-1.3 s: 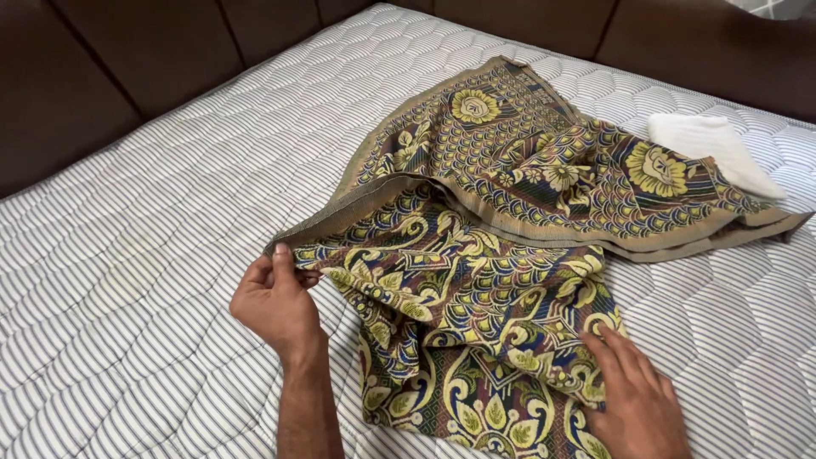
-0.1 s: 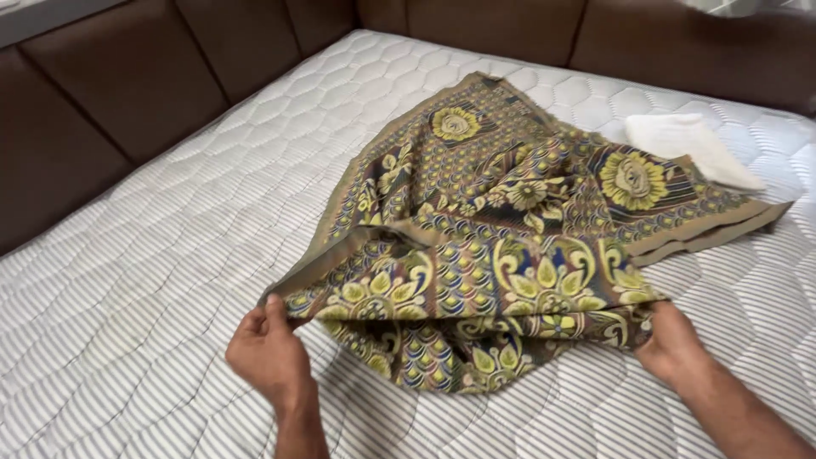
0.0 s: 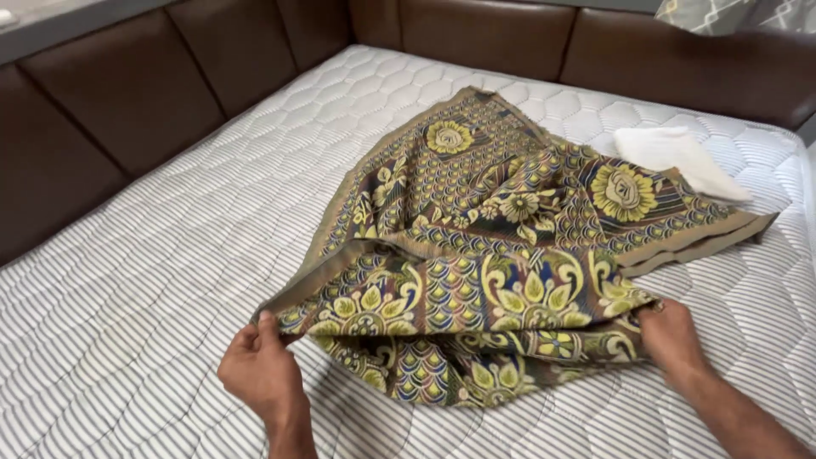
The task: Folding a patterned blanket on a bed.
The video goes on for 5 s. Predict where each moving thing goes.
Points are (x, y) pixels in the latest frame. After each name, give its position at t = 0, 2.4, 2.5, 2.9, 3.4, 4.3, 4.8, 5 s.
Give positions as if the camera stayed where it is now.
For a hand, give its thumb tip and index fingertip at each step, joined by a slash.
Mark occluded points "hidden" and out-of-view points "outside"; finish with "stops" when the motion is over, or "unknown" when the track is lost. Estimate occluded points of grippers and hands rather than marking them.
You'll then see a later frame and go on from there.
floral patterned blanket: (485, 249) (435, 177) (438, 176) (438, 184) (429, 213) (446, 254) (442, 229) (479, 208)
right hand: (649, 331)/(638, 305) (428, 50)/(435, 63) (405, 96)/(417, 101) (412, 138)/(428, 124) (410, 270)/(413, 240) (543, 423)/(533, 366) (658, 326)/(633, 288) (712, 266)/(683, 230)

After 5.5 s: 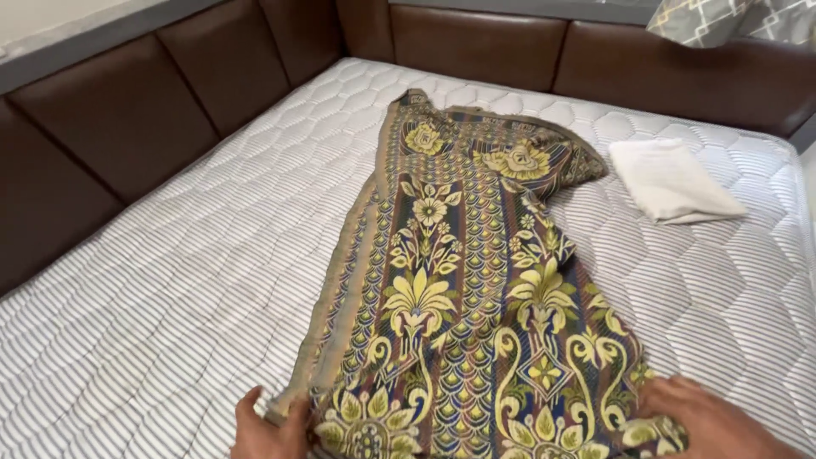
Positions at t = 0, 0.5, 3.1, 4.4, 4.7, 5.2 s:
floral patterned blanket: (472, 287) (469, 288) (357, 86) (386, 177) (422, 230) (431, 241)
left hand: (301, 393)/(272, 391) (279, 410)/(261, 414) outside (143, 320)/(151, 316) unknown
right hand: (656, 452)/(647, 417) (679, 449)/(672, 442) outside unknown

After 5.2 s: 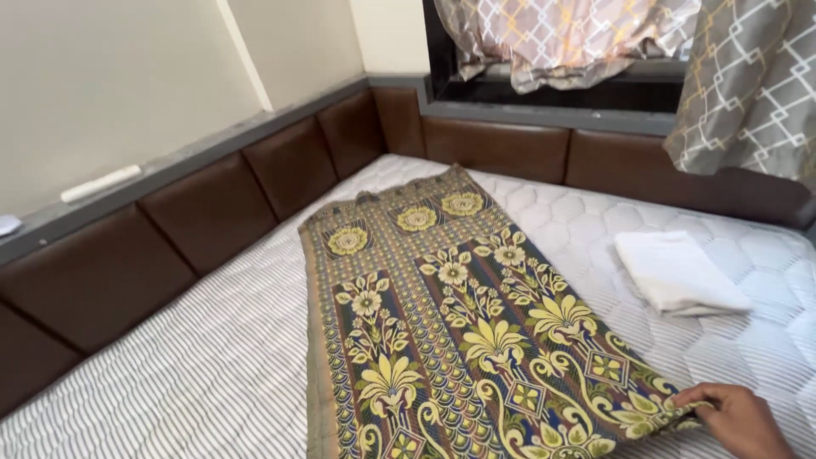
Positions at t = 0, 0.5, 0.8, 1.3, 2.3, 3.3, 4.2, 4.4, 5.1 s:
floral patterned blanket: (465, 325) (463, 344) (467, 346) (468, 343) (467, 335) (468, 336) (474, 336) (471, 336) (445, 320)
right hand: (692, 407)/(678, 404) (711, 446)/(693, 434) (711, 442)/(694, 426) (700, 437)/(680, 417) (713, 428)/(699, 417) (715, 422)/(708, 412) (699, 408)/(712, 416) (692, 405)/(711, 422) (671, 327)/(652, 329)

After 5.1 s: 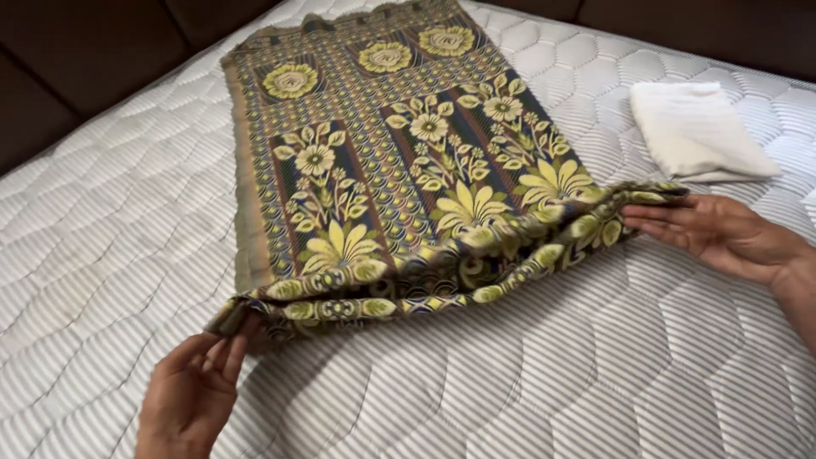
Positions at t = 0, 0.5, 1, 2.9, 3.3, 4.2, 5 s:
floral patterned blanket: (402, 179) (400, 179) (406, 168) (442, 225) (447, 214) (452, 225) (444, 207)
left hand: (211, 329)/(232, 319) (220, 293)/(223, 313) (231, 268)/(225, 281) unknown
right hand: (673, 195)/(646, 198) (600, 156)/(597, 173) (584, 166)/(586, 171) (646, 270)/(649, 286) (621, 251)/(641, 289) (608, 213)/(621, 225) (543, 241)/(548, 207)

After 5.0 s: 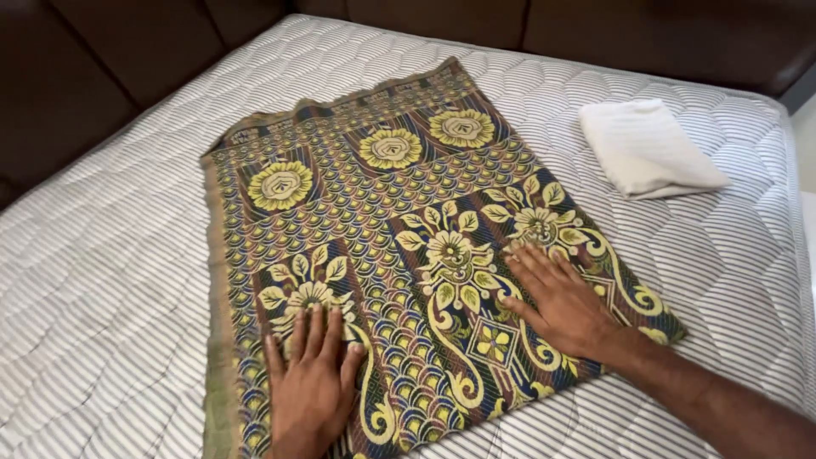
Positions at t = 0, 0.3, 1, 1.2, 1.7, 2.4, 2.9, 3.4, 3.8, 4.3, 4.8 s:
left hand: (347, 344)/(328, 309) (315, 354)/(294, 307) (330, 382)/(295, 344) (327, 382)/(289, 345) (330, 383)/(291, 343) (329, 367)/(294, 327) (323, 363)/(286, 316) (308, 361)/(272, 320) (311, 361)/(270, 335) (277, 383)/(244, 371) (271, 386)/(228, 403)
right hand: (521, 282)/(523, 244) (512, 272)/(519, 229) (528, 295)/(543, 251) (550, 312)/(558, 269) (569, 315)/(580, 265) (563, 318)/(581, 268) (549, 281)/(558, 239) (552, 278)/(576, 232) (560, 286)/(582, 241) (568, 295)/(583, 252) (566, 298)/(584, 253)

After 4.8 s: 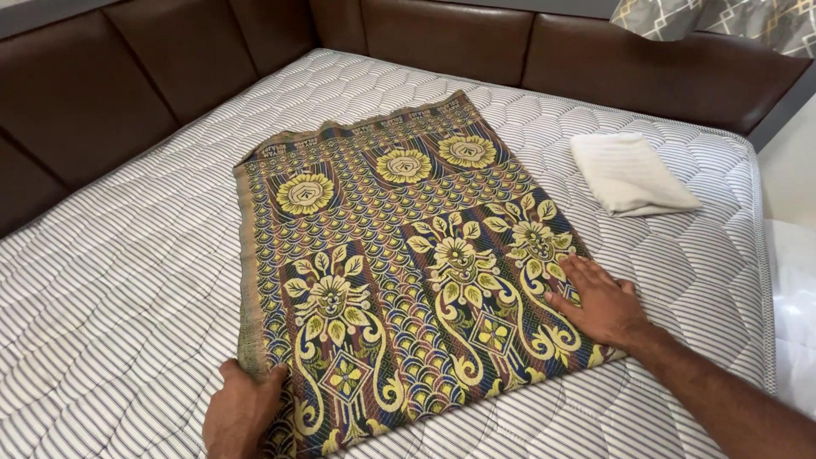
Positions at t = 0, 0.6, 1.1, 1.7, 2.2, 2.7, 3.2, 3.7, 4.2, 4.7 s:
floral patterned blanket: (421, 261) (415, 260) (419, 257) (423, 260) (419, 258) (422, 257) (418, 262) (418, 269) (426, 272) (452, 290)
left hand: (281, 367)/(239, 383) (279, 368)/(220, 367) (272, 367)/(223, 352) (318, 351)/(296, 313) (331, 346)/(308, 308) (330, 347)/(312, 309) (339, 392)/(313, 346) (307, 416)/(297, 371) (296, 428)/(297, 404) unknown
right hand: (549, 297)/(566, 259) (546, 272)/(557, 244) (535, 273)/(531, 242) (534, 278)/(535, 244) (536, 290)/(538, 254) (533, 287)/(538, 250) (556, 325)/(557, 274) (604, 377)/(573, 311) (656, 339)/(604, 305) (691, 329)/(665, 322)

